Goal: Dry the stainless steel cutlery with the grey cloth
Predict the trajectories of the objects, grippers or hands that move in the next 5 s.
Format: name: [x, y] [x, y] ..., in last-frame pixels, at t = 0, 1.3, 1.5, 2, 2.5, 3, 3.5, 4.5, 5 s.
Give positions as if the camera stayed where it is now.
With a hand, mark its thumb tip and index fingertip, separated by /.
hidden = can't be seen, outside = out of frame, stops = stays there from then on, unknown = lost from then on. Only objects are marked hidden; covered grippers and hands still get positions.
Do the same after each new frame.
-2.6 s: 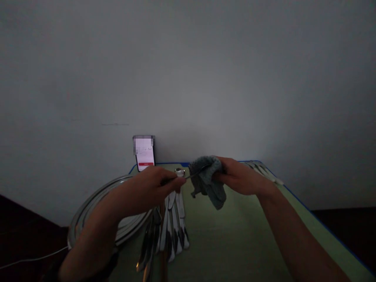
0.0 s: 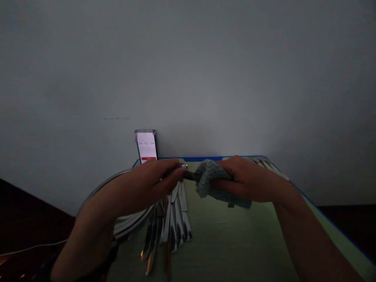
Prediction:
grey cloth: [214, 182] [229, 177] [225, 147] [205, 160] [216, 177] [210, 175] [205, 183] [205, 189] [223, 150]
stainless steel spoon: [189, 175] [197, 162] [198, 160] [191, 166] [186, 166] [179, 163] [182, 167] [188, 177] [208, 156]
right hand: [210, 186]/[202, 186] [217, 168]/[215, 169] [222, 137]/[218, 144] [206, 149]/[205, 148] [208, 171]/[198, 167] [204, 152]/[199, 162] [194, 171]/[188, 169] [198, 185]/[198, 188] [233, 134]/[218, 141]

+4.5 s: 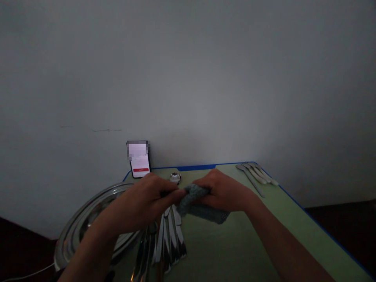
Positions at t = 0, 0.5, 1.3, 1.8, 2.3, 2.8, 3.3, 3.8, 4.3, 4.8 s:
grey cloth: [199, 203] [214, 163] [221, 188] [221, 164] [209, 169] [202, 177] [185, 202] [198, 199] [196, 209] [193, 215]
stainless steel spoon: [182, 192] [200, 170] [189, 182] [202, 169] [195, 175] [197, 211] [178, 174] [168, 173] [183, 180] [169, 186]
left hand: [184, 193]/[170, 211] [200, 172]/[199, 193] [176, 181]/[178, 195] [195, 173]/[195, 187] [192, 188]/[194, 192] [182, 173]/[177, 187] [170, 171]/[170, 172] [143, 159]/[139, 163] [181, 178]/[174, 192] [166, 170]/[164, 181]
right hand: [192, 199]/[192, 201] [223, 148]/[209, 154] [210, 177]/[198, 175] [225, 150]/[214, 156] [214, 148]/[204, 151] [200, 159]/[194, 168] [179, 188]/[172, 181] [186, 189]/[182, 191] [184, 196]/[188, 206] [177, 195]/[179, 204]

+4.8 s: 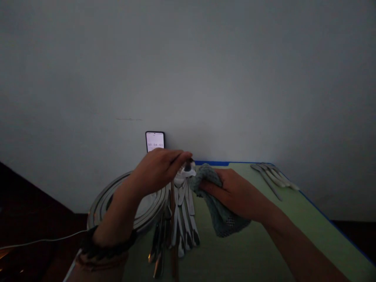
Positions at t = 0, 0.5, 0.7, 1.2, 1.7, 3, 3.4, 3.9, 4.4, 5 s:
grey cloth: [217, 203] [237, 199] [223, 205] [210, 174] [211, 187] [228, 212] [244, 195] [253, 192] [230, 199] [227, 194]
stainless steel spoon: [193, 173] [191, 168] [199, 175] [199, 169] [197, 171] [200, 187] [206, 173] [213, 168] [199, 181] [200, 176]
left hand: [191, 157]/[186, 169] [169, 145]/[168, 162] [193, 156]/[186, 170] [197, 165]/[185, 179] [196, 181]/[191, 184] [199, 196]/[197, 202] [181, 172]/[178, 177] [194, 171]/[195, 149] [204, 168]/[198, 179] [210, 170]/[200, 180]
right hand: [202, 182]/[202, 191] [218, 183]/[220, 192] [208, 187]/[210, 194] [213, 176]/[204, 162] [208, 176]/[202, 180] [208, 202]/[213, 208] [225, 184]/[224, 188] [232, 177]/[228, 183] [213, 188]/[215, 191] [214, 182]/[214, 185]

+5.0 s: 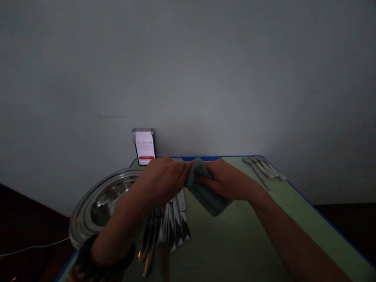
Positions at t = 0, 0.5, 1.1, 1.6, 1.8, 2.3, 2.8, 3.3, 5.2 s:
grey cloth: [207, 190] [205, 189] [221, 188] [212, 184] [212, 187] [218, 193] [226, 188] [218, 202] [222, 188]
stainless steel spoon: [180, 173] [182, 169] [193, 172] [191, 168] [191, 170] [190, 173] [192, 172] [178, 157] [262, 175]
left hand: [191, 166]/[183, 177] [181, 163]/[176, 171] [180, 156]/[170, 176] [188, 173]/[182, 182] [194, 180]/[189, 190] [181, 172]/[174, 184] [177, 161]/[169, 177] [155, 149]/[154, 155] [241, 191]/[237, 183]
right hand: [195, 178]/[196, 181] [190, 180]/[194, 184] [203, 180]/[206, 183] [200, 175]/[200, 177] [199, 178]/[199, 180] [199, 181]/[199, 182] [207, 180]/[209, 181] [212, 195]/[207, 180] [249, 166]/[250, 162]

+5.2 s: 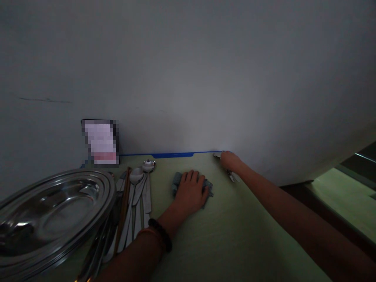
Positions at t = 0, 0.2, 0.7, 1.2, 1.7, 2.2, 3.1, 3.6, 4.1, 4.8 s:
grey cloth: [191, 186] [191, 186] [192, 186] [192, 187] [188, 187] [186, 183] [187, 183] [179, 173] [191, 171] [185, 167]
stainless steel spoon: [228, 170] [228, 170] [227, 171] [223, 162] [224, 168] stops
stainless steel spoon: [147, 188] [147, 188] [147, 188] [147, 188] [147, 188] [147, 188] [152, 184] [153, 174] [147, 187] [164, 184]
left hand: [208, 187]/[205, 179] [208, 187]/[205, 179] [209, 187]/[206, 179] [210, 186]/[207, 178] [156, 178]/[156, 165] [146, 184]/[152, 177] [151, 188]/[147, 180] [163, 179]/[159, 179] [164, 183]/[168, 187] [172, 187]/[176, 188]

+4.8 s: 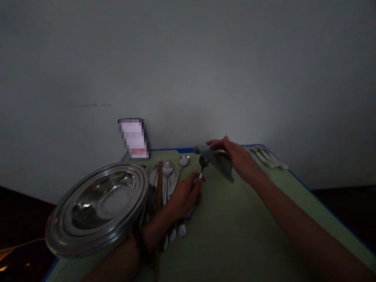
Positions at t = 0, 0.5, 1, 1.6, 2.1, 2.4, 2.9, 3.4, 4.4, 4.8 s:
grey cloth: [216, 161] [211, 168] [214, 158] [215, 161] [216, 161] [217, 162] [212, 168] [217, 169] [228, 193] [254, 181]
stainless steel spoon: [199, 179] [209, 180] [216, 170] [216, 171] [216, 172] [216, 174] [214, 185] [217, 194] [211, 189] [229, 185]
left hand: [202, 181]/[205, 182] [206, 183]/[208, 184] [207, 180]/[203, 192] [208, 182]/[203, 193] [208, 184]/[203, 195] [208, 183]/[204, 195] [208, 184]/[203, 195] [209, 187]/[206, 195] [202, 177]/[203, 184] [201, 176]/[203, 184]
right hand: [221, 141]/[211, 146] [207, 163]/[205, 162] [219, 151]/[215, 153] [217, 152]/[214, 151] [216, 154]/[215, 153] [223, 150]/[219, 158] [219, 158]/[214, 161] [224, 155]/[216, 160] [207, 188]/[212, 192] [238, 183]/[242, 187]

